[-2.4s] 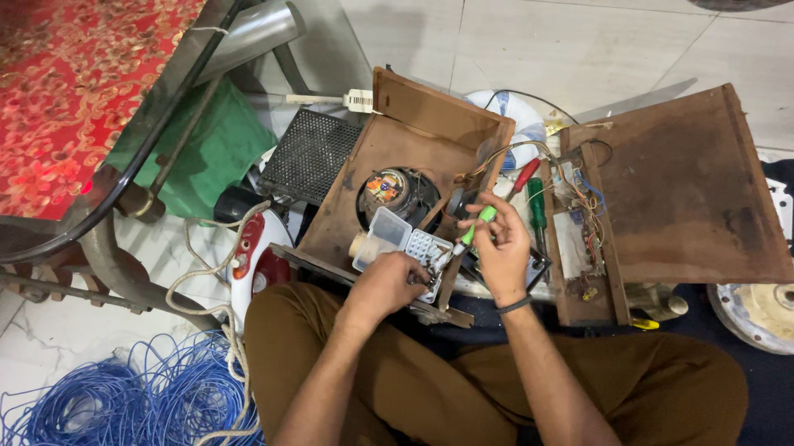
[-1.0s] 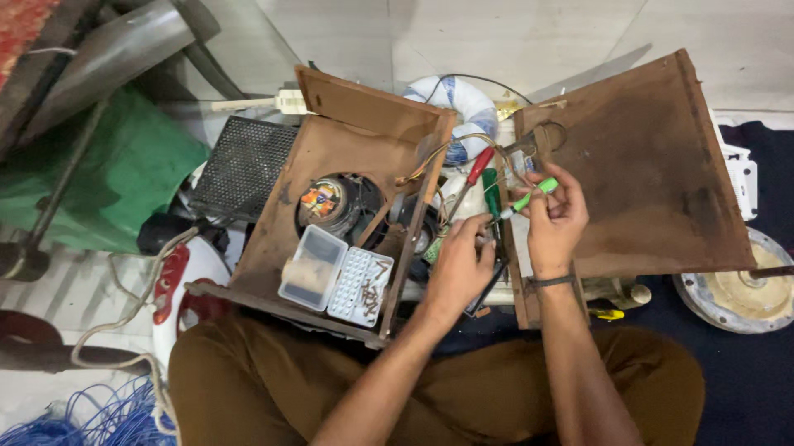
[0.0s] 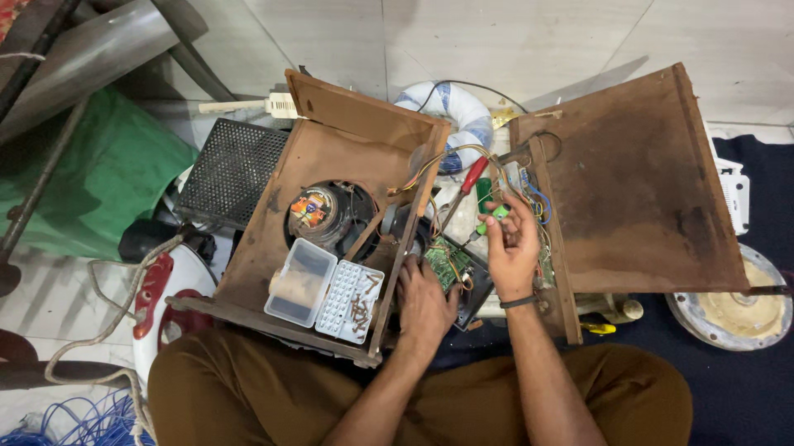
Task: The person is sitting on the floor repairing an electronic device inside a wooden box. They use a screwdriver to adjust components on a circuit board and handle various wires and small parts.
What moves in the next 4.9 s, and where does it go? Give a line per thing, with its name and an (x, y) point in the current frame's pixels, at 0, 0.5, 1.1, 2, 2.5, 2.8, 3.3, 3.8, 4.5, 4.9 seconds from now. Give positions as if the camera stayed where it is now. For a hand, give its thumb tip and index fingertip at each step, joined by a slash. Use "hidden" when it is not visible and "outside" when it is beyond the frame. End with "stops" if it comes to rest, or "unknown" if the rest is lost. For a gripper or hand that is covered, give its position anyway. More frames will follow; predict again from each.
light green screwdriver: (486, 224) (488, 225) (489, 225) (493, 227) (488, 231) (486, 232) (483, 237) (476, 243) (483, 241) (495, 237)
left hand: (457, 289)/(424, 260) (458, 292)/(420, 265) (450, 289)/(423, 262) (462, 287)/(448, 260) (466, 290)/(455, 260) stops
right hand: (488, 221)/(505, 195) (494, 219)/(509, 195) (496, 218)/(512, 195) (488, 227)/(498, 203) (481, 229)/(491, 208) (477, 230)/(490, 209) (473, 237)/(476, 222) (479, 237)/(473, 215) (488, 232)/(481, 216) (496, 224)/(504, 212)

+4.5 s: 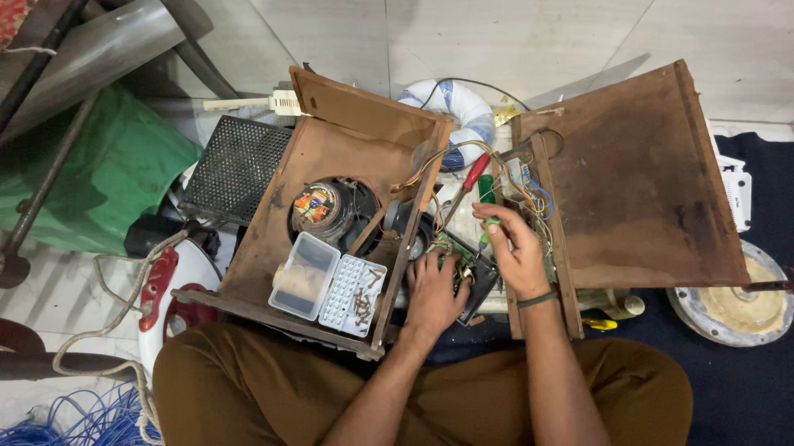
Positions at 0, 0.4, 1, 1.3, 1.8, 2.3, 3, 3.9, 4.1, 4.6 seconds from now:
light green screwdriver: (485, 235) (497, 231) (492, 233) (492, 233) (502, 225) (502, 225) (494, 227) (496, 225) (498, 225) (502, 223)
left hand: (468, 283)/(456, 257) (467, 283)/(457, 254) (467, 282)/(455, 255) (467, 282)/(453, 256) (444, 275)/(442, 250) (421, 258)/(427, 243) (426, 264)/(433, 245) (462, 288)/(449, 271) (459, 283)/(452, 279) (459, 285)/(451, 285)
right hand: (489, 226)/(482, 211) (497, 219)/(505, 207) (488, 224)/(495, 211) (485, 224)/(494, 208) (503, 212)/(511, 200) (505, 209)/(512, 196) (497, 213)/(507, 194) (500, 209)/(511, 192) (502, 210)/(513, 193) (509, 207)/(520, 191)

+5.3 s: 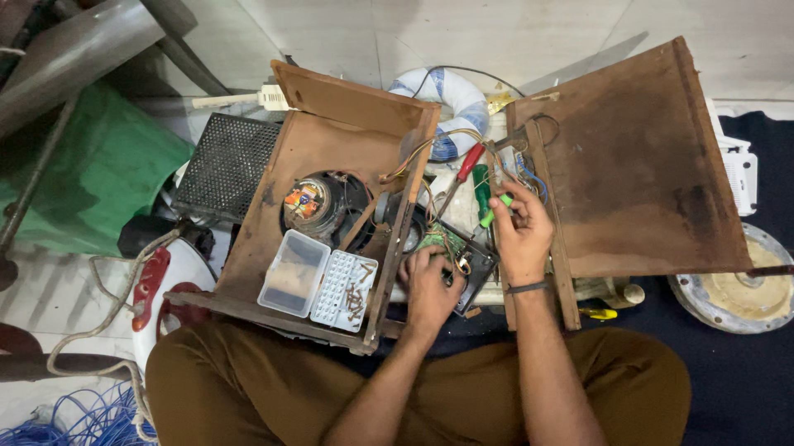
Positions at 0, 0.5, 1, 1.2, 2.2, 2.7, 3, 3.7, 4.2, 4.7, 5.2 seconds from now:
light green screwdriver: (489, 217) (494, 218) (490, 220) (489, 220) (482, 217) (442, 242) (441, 249) (446, 250) (448, 251) (446, 254) (484, 237)
black plastic panel: (466, 269) (466, 269) (466, 269) (466, 269) (466, 269) (439, 277) (438, 279) (440, 284) (437, 283) (437, 282) (449, 275)
clear plastic screw box: (319, 281) (319, 281) (319, 281) (319, 281) (319, 281) (319, 281) (319, 281) (319, 281) (332, 287) (336, 282) (341, 286)
left hand: (458, 275)/(450, 272) (460, 279)/(450, 266) (461, 279)/(451, 267) (460, 279)/(447, 257) (427, 258)/(419, 217) (405, 250)/(398, 218) (410, 252)/(402, 220) (393, 236)/(398, 216) (331, 234)/(321, 202) (300, 239)/(305, 213) (340, 230)/(334, 209)
right hand: (493, 203)/(503, 184) (503, 203)/(510, 181) (497, 206)/(507, 184) (499, 205)/(510, 183) (476, 216)/(470, 200) (422, 243)/(424, 226) (419, 246)/(424, 225) (422, 246)/(424, 227) (422, 243)/(424, 235) (419, 249)/(421, 237) (467, 217)/(459, 218)

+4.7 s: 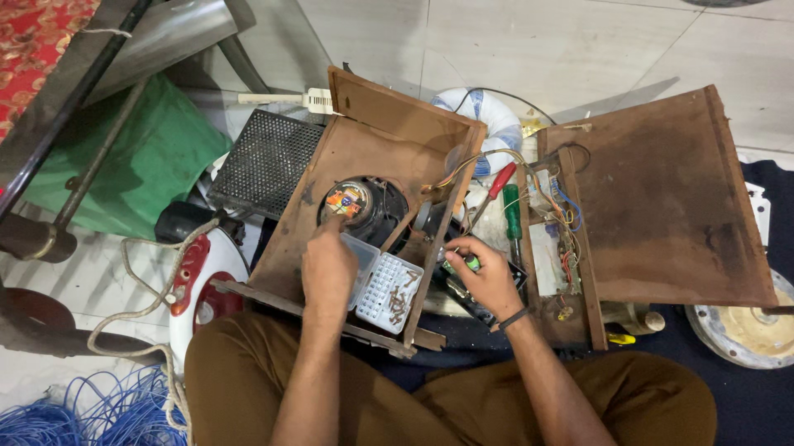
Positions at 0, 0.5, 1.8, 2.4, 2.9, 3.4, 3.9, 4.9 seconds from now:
light green screwdriver: (473, 264) (510, 250) (484, 255) (487, 264) (502, 258) stops
black plastic panel: (463, 290) (474, 284) stops
left hand: (336, 239)/(343, 213) (380, 232)/(375, 211) (469, 311)/(463, 276) (469, 302)/(460, 264) (476, 297)/(449, 257) (476, 292)/(444, 251) (474, 287)/(446, 255) (475, 295)/(439, 275)
right hand: (448, 257)/(450, 245) (496, 230)/(487, 230) (475, 260)/(482, 252) (473, 259)/(491, 263) (486, 261)/(492, 270) (487, 264)/(493, 270) (486, 263)/(486, 264) (486, 260)/(494, 266)

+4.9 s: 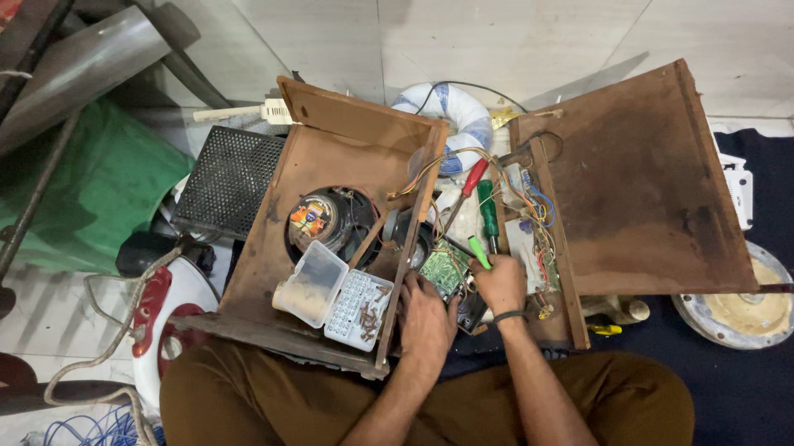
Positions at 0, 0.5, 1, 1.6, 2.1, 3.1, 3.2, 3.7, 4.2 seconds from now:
left hand: (459, 299)/(422, 281) (462, 292)/(421, 274) (452, 288)/(425, 276) (449, 301)/(420, 276) (440, 293)/(423, 278) (431, 284)/(416, 264) (430, 283)/(418, 264) (431, 281)/(420, 264) (443, 282)/(422, 260)

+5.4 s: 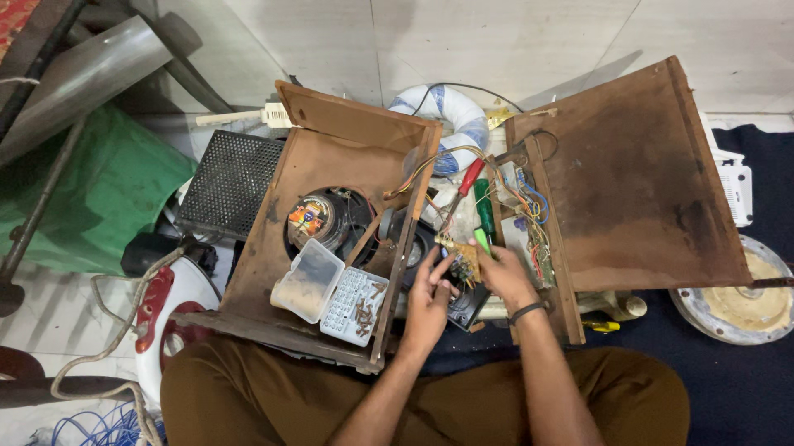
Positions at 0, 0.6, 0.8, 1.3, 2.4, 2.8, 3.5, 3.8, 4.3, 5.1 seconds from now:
light green screwdriver: (484, 244) (487, 240) (485, 240) (473, 254) (464, 253) stops
small circuit board: (460, 259) (461, 259) (460, 261) (449, 273) stops
left hand: (446, 284)/(436, 249) (440, 279)/(422, 248) (444, 270)/(421, 246) (448, 271)/(429, 251) (439, 270)/(426, 244) stops
right hand: (474, 244)/(476, 265) (471, 247)/(470, 244) (470, 252)/(468, 243) (459, 272)/(458, 264) (454, 255)/(457, 243) (456, 256)/(456, 243) (457, 258)/(457, 243) (459, 259)/(458, 243) stops

